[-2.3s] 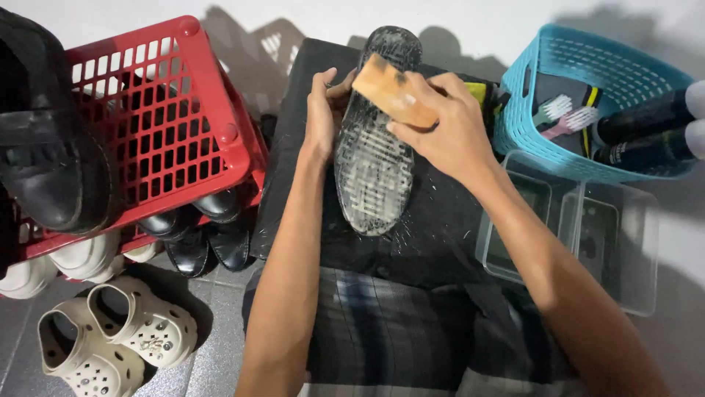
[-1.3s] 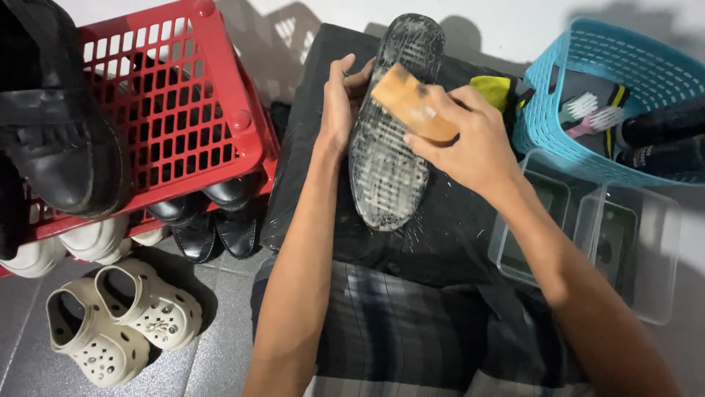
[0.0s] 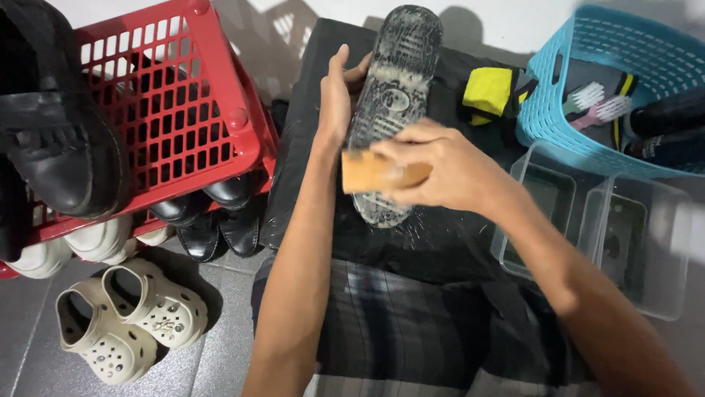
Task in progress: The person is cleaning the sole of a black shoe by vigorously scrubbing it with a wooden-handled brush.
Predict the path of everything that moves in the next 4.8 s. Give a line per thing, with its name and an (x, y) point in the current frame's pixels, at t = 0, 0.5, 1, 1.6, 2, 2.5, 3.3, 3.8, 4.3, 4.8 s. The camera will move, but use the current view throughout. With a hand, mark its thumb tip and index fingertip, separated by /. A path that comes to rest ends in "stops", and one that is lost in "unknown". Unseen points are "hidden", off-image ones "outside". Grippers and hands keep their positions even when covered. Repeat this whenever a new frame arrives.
wooden scrub brush: (386, 172) (402, 111) (416, 105) (450, 105) (453, 128) (442, 174) (439, 196) (426, 150) (435, 165) (430, 163)
left hand: (343, 53)/(382, 55) (344, 54)/(379, 56) (347, 54)/(380, 56) (355, 56)/(377, 55) (377, 57)/(348, 96) (377, 64)/(352, 97) (381, 59)/(355, 97) (378, 56)/(354, 93) (379, 56)/(384, 78) (378, 54)/(381, 72)
right hand: (393, 195)/(372, 152) (390, 143)/(409, 95) (407, 136)/(426, 94) (444, 143)/(451, 99) (450, 168)/(451, 116) (441, 207)/(442, 152) (449, 224)/(425, 169) (420, 181)/(436, 123) (432, 201)/(434, 145) (423, 200)/(428, 140)

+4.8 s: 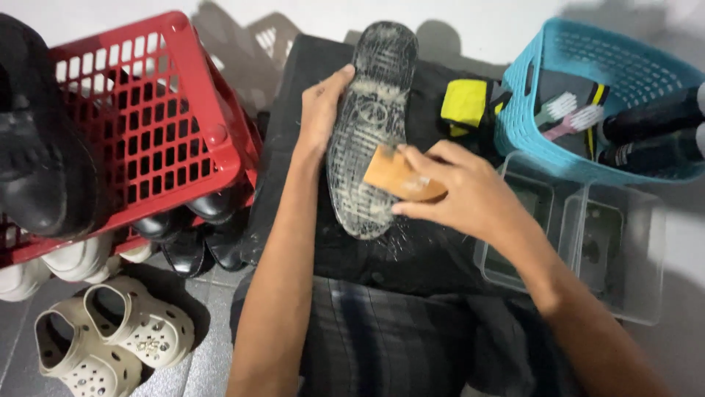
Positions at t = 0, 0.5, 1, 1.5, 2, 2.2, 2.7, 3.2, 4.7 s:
wooden scrub brush: (405, 176) (405, 163) (383, 179) (369, 197) (381, 175) (387, 191) (386, 201) (402, 149) (382, 47)
left hand: (352, 71)/(357, 87) (354, 71)/(358, 99) (354, 71)/(346, 104) (351, 72)/(363, 90) (351, 71)/(350, 101) (351, 71)/(350, 101) (363, 69)/(356, 71) (353, 70)/(360, 92) (347, 66)/(326, 103)
right hand: (400, 213)/(404, 154) (399, 195)/(407, 137) (381, 213)/(381, 159) (373, 226)/(364, 173) (375, 211)/(376, 159) (386, 228)/(384, 172) (378, 238)/(387, 193) (390, 182)/(415, 130) (379, 68)/(393, 24)

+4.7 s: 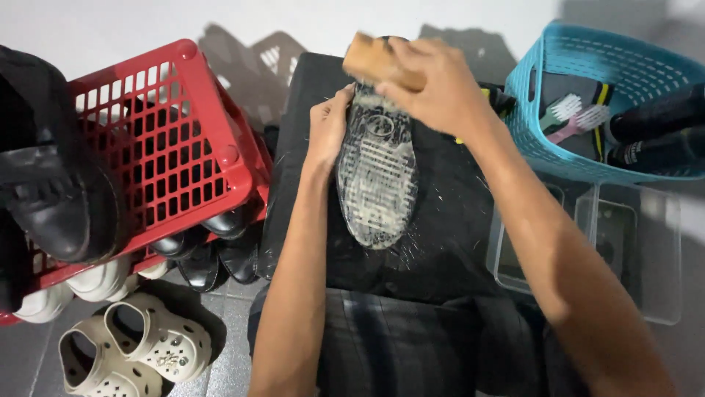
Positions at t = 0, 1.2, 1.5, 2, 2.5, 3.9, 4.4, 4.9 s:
wooden scrub brush: (384, 64) (391, 50) (389, 84) (424, 93) (420, 57) (396, 40) (367, 44) (388, 91)
left hand: (352, 85)/(332, 122) (346, 96)/(350, 117) (347, 95)/(338, 123) (350, 90)/(360, 88) (349, 98)/(344, 122) (347, 98)/(357, 112) (343, 100)/(355, 81) (360, 103)/(357, 122)
right hand: (382, 85)/(395, 41) (390, 71)/(397, 38) (393, 116)/(385, 70) (414, 118)/(419, 80) (425, 76)/(420, 52) (399, 61)/(394, 39) (366, 63)/(356, 38) (382, 119)/(381, 60)

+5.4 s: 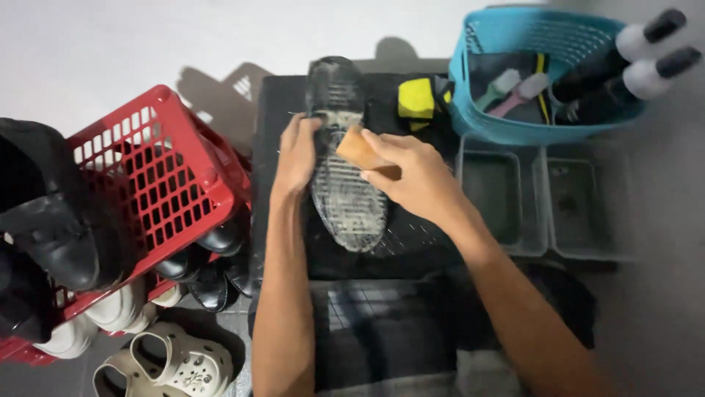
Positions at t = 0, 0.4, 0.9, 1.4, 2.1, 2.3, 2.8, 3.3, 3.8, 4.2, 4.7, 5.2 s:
black shoe with soapy sole: (344, 154) (369, 167) (372, 168) (372, 163) (367, 162) (366, 158) (356, 159) (354, 158) (354, 159) (354, 158) (354, 161) (358, 166)
wooden scrub brush: (369, 154) (388, 192) (387, 188) (383, 172) (368, 201) (386, 186) (359, 215) (355, 216) (353, 217) (358, 211) (360, 217) (377, 187)
left hand: (318, 119)/(321, 114) (341, 141)/(348, 134) (345, 136)/(352, 146) (342, 123)/(354, 131) (342, 127)/(346, 133) (340, 123)/(342, 130) (331, 126)/(333, 135) (336, 129)/(345, 133) (337, 129)/(345, 132) (334, 123)/(343, 128) (324, 115)/(334, 121) (328, 102)/(331, 115)
right hand: (369, 171)/(359, 127) (389, 206)/(380, 166) (384, 207)/(387, 167) (381, 188)/(380, 154) (371, 222)/(361, 181) (389, 210)/(385, 168) (369, 239)/(351, 186) (362, 240)/(350, 196) (358, 243)/(346, 196) (361, 235)/(353, 188) (362, 244)/(358, 191) (371, 210)/(375, 160)

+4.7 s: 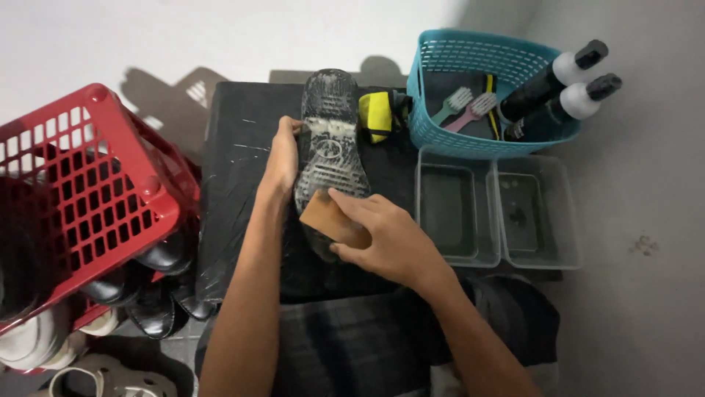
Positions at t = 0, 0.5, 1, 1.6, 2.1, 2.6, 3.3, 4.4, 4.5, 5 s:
wooden scrub brush: (335, 221) (353, 189) (343, 199) (340, 145) (320, 148) (325, 140) (333, 133) (340, 133) (330, 142) (337, 125)
left hand: (298, 114)/(310, 122) (302, 100)/(307, 116) (298, 113)/(306, 121) (297, 109)/(314, 121) (280, 115)/(314, 127) (283, 117)/(307, 126) (291, 108)/(311, 120) (289, 107)/(301, 116) (286, 108)/(302, 119) (277, 107)/(315, 121)
right hand: (337, 250)/(334, 194) (347, 213)/(351, 160) (342, 225)/(342, 171) (333, 167)/(343, 124) (320, 167)/(310, 134) (321, 154)/(315, 131) (327, 153)/(339, 109) (333, 155)/(334, 135) (328, 158)/(330, 128) (330, 147)/(342, 104)

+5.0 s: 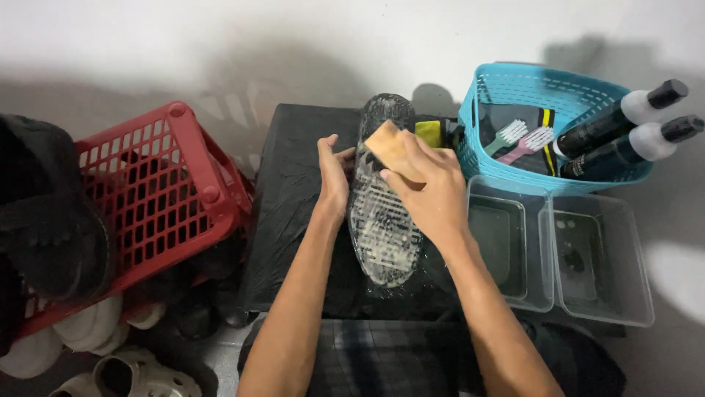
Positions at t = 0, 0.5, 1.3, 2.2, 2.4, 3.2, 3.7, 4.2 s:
wooden scrub brush: (395, 152) (392, 189) (403, 218) (407, 232) (404, 221) (422, 164) (433, 204) (434, 230)
left hand: (336, 131)/(368, 146) (338, 134)/(371, 150) (372, 126)/(371, 140) (362, 128)/(357, 144) (363, 125)/(360, 140) (361, 130)/(360, 145) (364, 127)/(364, 144) (356, 131)/(362, 142)
right hand: (386, 173)/(402, 133) (385, 210)/(392, 168) (396, 244)/(401, 211) (402, 259)/(399, 222) (399, 247)/(399, 211) (412, 185)/(422, 147) (426, 228)/(428, 184) (430, 259)/(426, 210)

